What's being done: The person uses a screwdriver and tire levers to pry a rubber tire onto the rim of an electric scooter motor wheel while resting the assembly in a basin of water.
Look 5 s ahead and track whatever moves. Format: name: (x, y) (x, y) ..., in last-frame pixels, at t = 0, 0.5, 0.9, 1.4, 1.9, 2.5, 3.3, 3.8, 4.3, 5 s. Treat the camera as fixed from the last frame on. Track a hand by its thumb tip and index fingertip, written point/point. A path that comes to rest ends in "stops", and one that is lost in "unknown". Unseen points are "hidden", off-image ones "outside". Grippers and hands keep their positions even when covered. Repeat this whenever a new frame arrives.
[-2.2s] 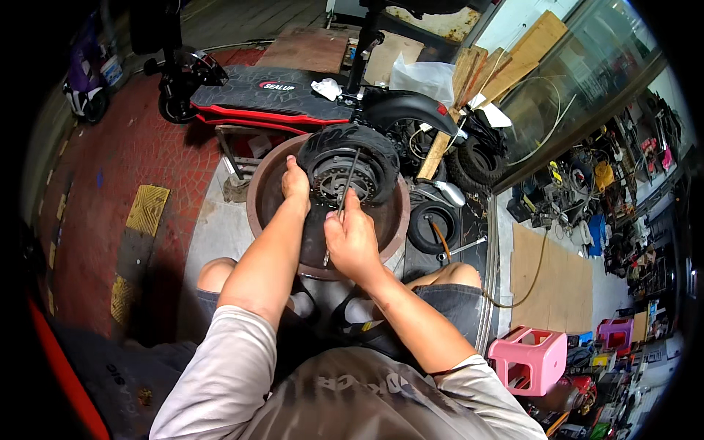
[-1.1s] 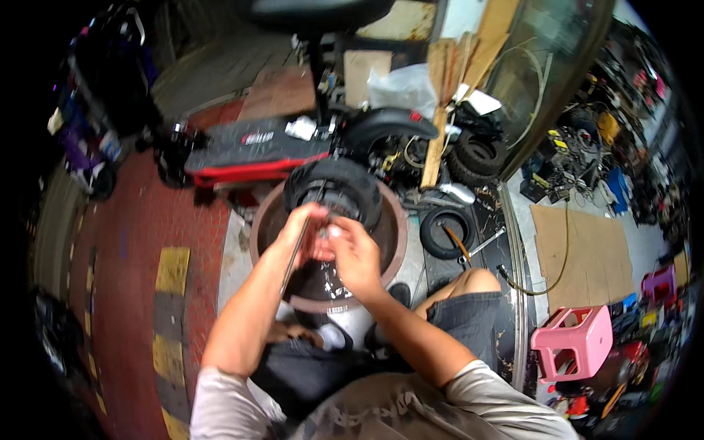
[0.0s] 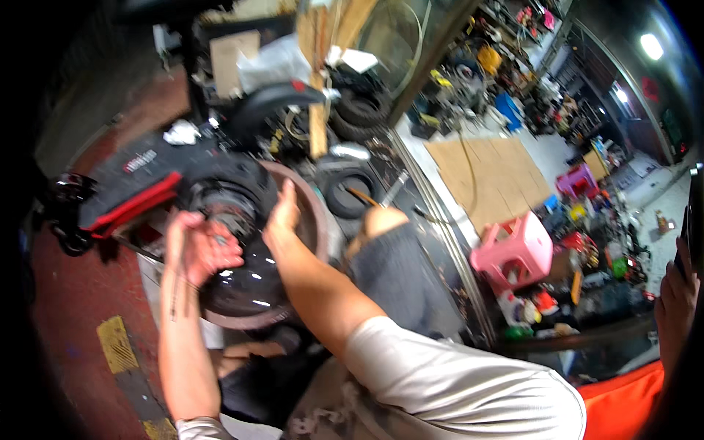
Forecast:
thin metal tire lever: (178, 264) (202, 252) (201, 250) (207, 249) (224, 249) (226, 250) (231, 248) (222, 248) (216, 246) (209, 226)
left hand: (197, 216)/(224, 231) (214, 211)/(235, 230) (213, 210)/(232, 231) (216, 211)/(234, 230) (229, 219)/(236, 233) (230, 222)/(234, 233) (233, 219)/(239, 231) (222, 226)/(195, 224) (220, 230)/(208, 224) (214, 227)/(211, 223)
right hand: (288, 179)/(274, 188) (287, 185)/(274, 185) (281, 181)/(266, 181) (287, 177)/(270, 174) (285, 171)/(270, 173) (272, 156)/(272, 168) (251, 144)/(256, 154) stops

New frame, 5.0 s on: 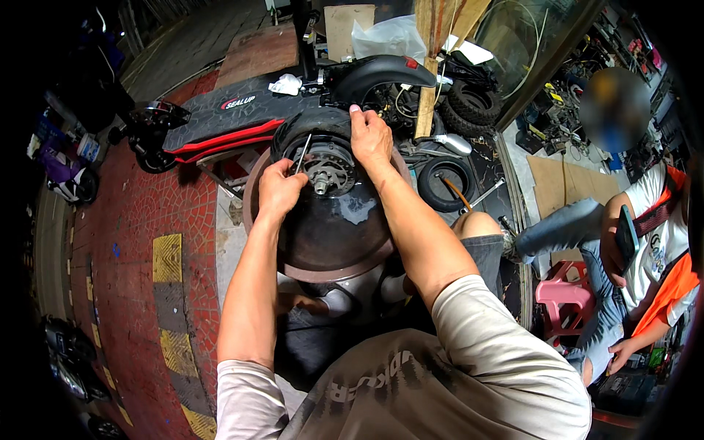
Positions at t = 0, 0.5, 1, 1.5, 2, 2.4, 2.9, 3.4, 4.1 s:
thin metal tire lever: (297, 176) (290, 174) (292, 165) (283, 165) (265, 157) (277, 155) (280, 166) (292, 168) (297, 163)
long yellow-handled screwdriver: hidden hidden hidden hidden hidden hidden hidden (451, 230) (487, 207)
scooter motor wheel with black tire: (321, 154) (328, 157) (332, 155) (319, 157) (302, 157) (313, 157) (317, 161) (323, 157) (325, 154)
left hand: (301, 178)/(300, 173) (296, 178)/(293, 184) (299, 172)/(293, 181) (294, 169)/(289, 180) (271, 160)/(271, 173) (284, 161)/(279, 179) (290, 172)/(275, 189) (302, 168)/(286, 185) (311, 160)/(295, 177)
right hand: (353, 107)/(358, 119) (364, 114)/(363, 125) (370, 138)/(381, 142) (454, 156)/(436, 169) (433, 301)/(438, 303) (413, 290)/(420, 291) (421, 283)/(427, 283) (453, 255)/(450, 255) (501, 291)/(503, 285)

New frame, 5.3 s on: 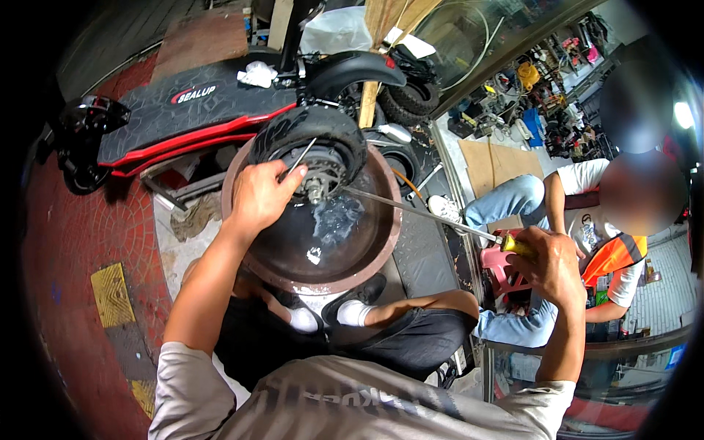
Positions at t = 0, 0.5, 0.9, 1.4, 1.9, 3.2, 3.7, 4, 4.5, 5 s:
thin metal tire lever: (282, 179) (284, 182) (278, 188) (279, 190) (282, 191) (281, 189) (276, 186) (278, 182) (286, 163) (266, 159)
long yellow-handled screwdriver: (445, 221) (452, 197) (457, 197) (467, 158) (456, 195) (450, 198) (393, 234) (356, 243) (370, 237) (353, 240)
left hand: (302, 170)/(280, 186) (299, 175)/(280, 185) (300, 179)/(279, 183) (302, 179)/(282, 181) (301, 174)/(286, 180) (302, 175)/(287, 174) (306, 171)/(287, 178) (306, 171)/(286, 178) (306, 160)/(284, 179) (277, 161)/(253, 169)
right hand: (513, 259)/(521, 241) (523, 247)/(529, 223) (519, 246)/(529, 224) (536, 172)/(535, 160) (516, 236)/(520, 217) (500, 238)/(501, 222) (422, 309)/(425, 272) (363, 320)/(370, 291) (387, 293)/(378, 285) (373, 297)/(368, 291)

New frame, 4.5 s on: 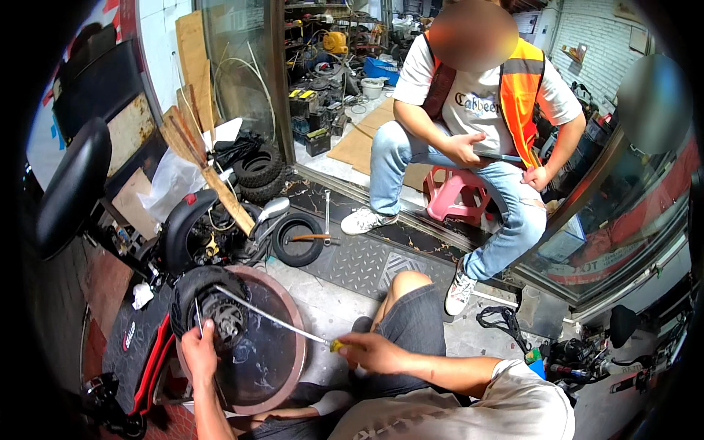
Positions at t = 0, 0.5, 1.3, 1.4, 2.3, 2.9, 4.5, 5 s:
thin metal tire lever: (201, 333) (193, 339) (190, 326) (191, 326) (194, 321) stops
long yellow-handled screwdriver: (290, 328) (286, 338) (288, 329) (288, 329) (316, 284) (304, 247) (314, 264) (302, 247)
left hand: (208, 321)/(211, 342) (199, 335)/(195, 350) (193, 329)/(162, 311) (189, 324)/(163, 307) (197, 320)/(166, 308) (203, 321)/(168, 306) (201, 320)/(173, 311) (202, 322)/(172, 311)
right hand: (340, 353)/(335, 348) (337, 362)/(337, 357) (343, 349)/(343, 350) (345, 348)/(343, 348) (384, 291)/(380, 275) (368, 227)/(362, 213) (374, 252)/(376, 236) (348, 228)/(354, 208)

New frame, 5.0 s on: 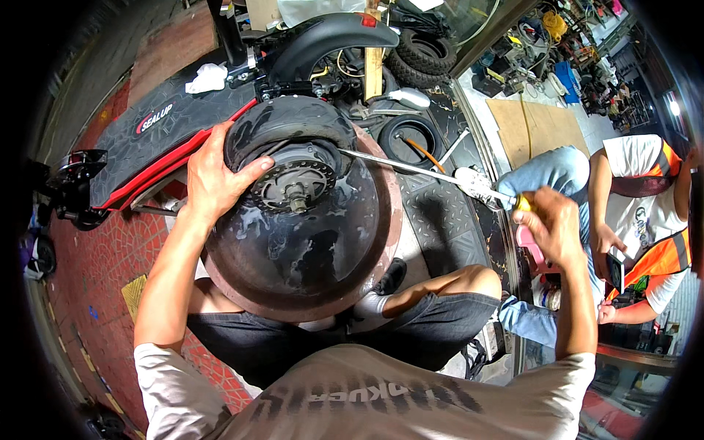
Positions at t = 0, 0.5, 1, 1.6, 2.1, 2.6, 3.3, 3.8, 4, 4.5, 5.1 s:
thin metal tire lever: (262, 157) hidden hidden hidden hidden (278, 134) (259, 140) (252, 149) (250, 153) (250, 158) (255, 147)
long yellow-handled screwdriver: (451, 179) (434, 211) (439, 214) (381, 260) (352, 254) (361, 266) (437, 268) (435, 251) (424, 253) (439, 195) (435, 214)
left hand: (268, 163)/(235, 122) (254, 166)/(226, 126) (248, 156)/(224, 124) (254, 152)/(227, 121) (277, 144)/(239, 121) (283, 139)/(238, 116) (260, 147)/(228, 121) (257, 153)/(231, 126) (256, 157)/(234, 126) (259, 161)/(232, 130) (255, 153)/(230, 125)
right hand: (514, 216)/(529, 201) (471, 248)/(486, 242) (474, 269)/(480, 253) (391, 328)/(391, 297) (347, 334)/(357, 303) (360, 342)/(367, 314) (481, 323)/(472, 306) (487, 299)/(476, 286) (483, 306)/(470, 293) (507, 209)/(496, 205) (489, 244)/(479, 239)

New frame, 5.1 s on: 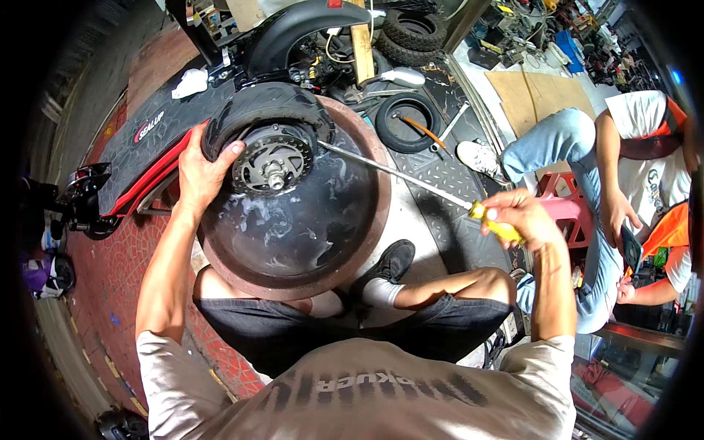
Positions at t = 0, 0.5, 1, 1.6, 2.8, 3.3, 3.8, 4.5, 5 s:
thin metal tire lever: (240, 139) (240, 133) (242, 132) (253, 121) (217, 152) (210, 218) (257, 230) (321, 96) (404, 105)
long yellow-handled screwdriver: (427, 187) (427, 181) (406, 228) (315, 281) (361, 271) (404, 271) (405, 278) (433, 303) (418, 268)
left hand: (239, 144)/(215, 122) (242, 140)/(215, 120) (244, 137)/(219, 118) (254, 127)/(223, 117) (214, 151)/(208, 137) (223, 220)/(219, 214) (269, 235)/(263, 229) (326, 100)/(332, 90) (410, 100)/(403, 89)
right hand: (487, 214)/(478, 211) (482, 202)/(475, 205) (446, 263)/(433, 264) (314, 320)/(307, 314) (380, 342)/(384, 321) (438, 338)/(448, 306) (451, 340)/(461, 305) (473, 337)/(474, 326) (466, 305)/(464, 280)

